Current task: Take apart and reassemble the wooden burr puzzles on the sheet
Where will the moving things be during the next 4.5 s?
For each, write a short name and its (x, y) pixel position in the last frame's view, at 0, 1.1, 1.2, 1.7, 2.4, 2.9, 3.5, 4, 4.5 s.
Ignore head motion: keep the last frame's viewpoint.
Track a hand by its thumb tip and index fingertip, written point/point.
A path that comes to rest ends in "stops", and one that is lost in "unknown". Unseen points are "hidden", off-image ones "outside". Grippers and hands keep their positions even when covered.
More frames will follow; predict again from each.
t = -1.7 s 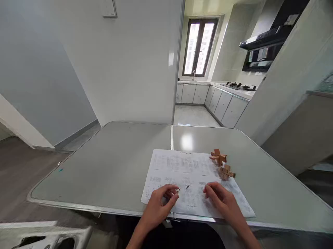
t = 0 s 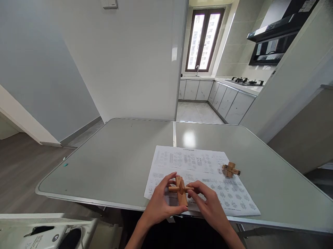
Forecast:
reddish wooden burr puzzle notched key piece: (180, 190) (180, 191) (180, 191) (179, 191) (176, 192) (175, 192) (173, 193) (172, 193) (176, 192)
reddish wooden slat with side notch: hidden hidden hidden hidden hidden hidden (180, 193) (180, 192) (164, 166)
left hand: (188, 210)/(178, 174) (189, 212)/(181, 178) (188, 211)/(180, 178) (187, 211)/(178, 176) (187, 213)/(179, 176) (186, 213)/(179, 176) (186, 212)/(178, 177) (184, 212)/(177, 176) (169, 174)/(158, 155)
right hand: (189, 189)/(187, 191) (190, 192)/(187, 192) (189, 192)/(186, 192) (190, 194)/(185, 190) (191, 196)/(186, 193) (190, 196)/(186, 193) (190, 197)/(185, 195) (189, 198)/(184, 195) (191, 194)/(186, 194)

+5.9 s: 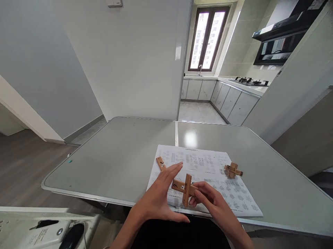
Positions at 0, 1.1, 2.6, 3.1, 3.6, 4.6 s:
reddish wooden burr puzzle notched key piece: (182, 187) (196, 185) (166, 158) (167, 155) stops
reddish wooden slat with long slot: (187, 190) (164, 178) (155, 161) stops
pale wooden burr puzzle notched bar: (233, 171) (233, 171) (233, 171) (233, 171) (233, 171) (186, 183)
left hand: (189, 222)/(183, 166) (166, 189)/(162, 165) (160, 165)/(153, 153) (161, 172)/(151, 155) (152, 171)/(147, 160) (187, 187)/(189, 171)
right hand: (196, 190)/(192, 190) (207, 187)/(204, 188) (171, 163)/(171, 161) (179, 165)/(178, 159) (241, 170)/(246, 168) (198, 189)/(197, 184)

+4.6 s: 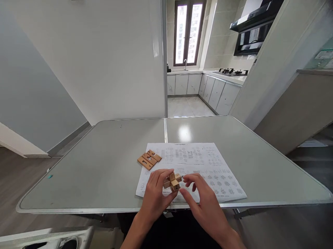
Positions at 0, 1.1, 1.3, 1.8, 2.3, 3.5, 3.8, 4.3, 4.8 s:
pale wooden burr puzzle notched bar: (173, 182) (176, 186) (175, 186) (174, 190) (175, 192) (174, 201) (173, 193) (175, 177) (177, 179)
left hand: (175, 187)/(174, 171) (181, 197)/(180, 188) (182, 196)/(180, 188) (179, 204)/(175, 179) (181, 209)/(176, 177) (182, 219)/(177, 192) (178, 205)/(176, 183) (180, 178)/(179, 167) (175, 175)/(179, 168)
right hand: (183, 187)/(182, 182) (184, 192)/(180, 189) (184, 191)/(181, 189) (187, 190)/(182, 183) (186, 196)/(181, 190) (186, 206)/(179, 201) (183, 196)/(177, 189) (180, 186)/(177, 171) (184, 180)/(177, 171)

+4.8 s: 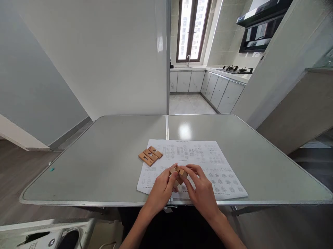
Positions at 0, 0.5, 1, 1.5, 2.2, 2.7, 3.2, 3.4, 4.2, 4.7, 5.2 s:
pale wooden burr puzzle notched bar: (178, 176) (175, 170) (157, 172) (158, 173) (162, 177) (152, 173) (156, 163) (153, 168) stops
pale notched wooden block: hidden hidden hidden hidden hidden (171, 170) (168, 168) (163, 170) stops
left hand: (177, 171)/(180, 165) (173, 171)/(175, 169) (153, 170)/(156, 168) (156, 171)/(158, 169) (165, 179)/(164, 175) (155, 163)/(156, 165) (159, 160)/(160, 159) (150, 164)/(153, 159) (141, 168)/(142, 169) stops
right hand: (185, 177)/(179, 168) (181, 165)/(180, 164) (166, 163)/(164, 164) (168, 174)/(168, 158) (167, 182)/(162, 164) (169, 176)/(169, 162) (166, 176)/(165, 158) (171, 180)/(168, 163) (201, 175)/(199, 176) (198, 177)/(196, 178) (197, 178)/(195, 179)

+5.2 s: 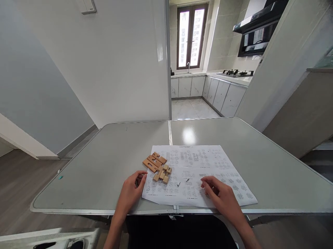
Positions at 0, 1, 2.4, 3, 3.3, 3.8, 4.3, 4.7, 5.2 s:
reddish wooden slat with long slot: (150, 165) (150, 165) (150, 165) (150, 165) (150, 165) (157, 165) (156, 163) (156, 161) (156, 160)
left hand: (147, 175)/(148, 175) (147, 175)/(148, 175) (147, 175)/(148, 175) (147, 174)/(148, 172) (142, 168)/(154, 155) (149, 170)/(159, 156) (150, 168)/(156, 157) (150, 169)/(153, 159) (155, 164)/(151, 160)

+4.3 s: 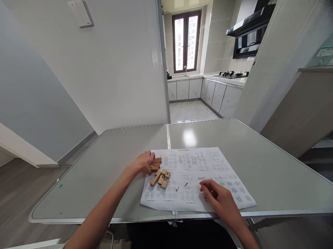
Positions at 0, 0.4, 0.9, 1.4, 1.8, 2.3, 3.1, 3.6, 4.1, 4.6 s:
reddish wooden burr puzzle notched key piece: (158, 160) (156, 161) (155, 158) (154, 157) (150, 151) (161, 164) (174, 167) (176, 170) (193, 174) (193, 175)
reddish wooden slat with side notch: (156, 165) (155, 165) (155, 162) (154, 160) (150, 154) (162, 167) (172, 171) (178, 173) (196, 178) (196, 180)
reddish wooden slat with long slot: (154, 169) (154, 167) (154, 166) (159, 164) (158, 165) (160, 169) (170, 179) (175, 177) (198, 183) (197, 190)
left hand: (148, 174)/(155, 162) (149, 174)/(151, 165) (154, 169)/(150, 166) (155, 163)/(151, 163) (149, 158)/(148, 159) (158, 170)/(155, 171) (173, 174)/(172, 177) (178, 179)/(177, 181) (199, 187)/(193, 186) (201, 185)/(194, 185)

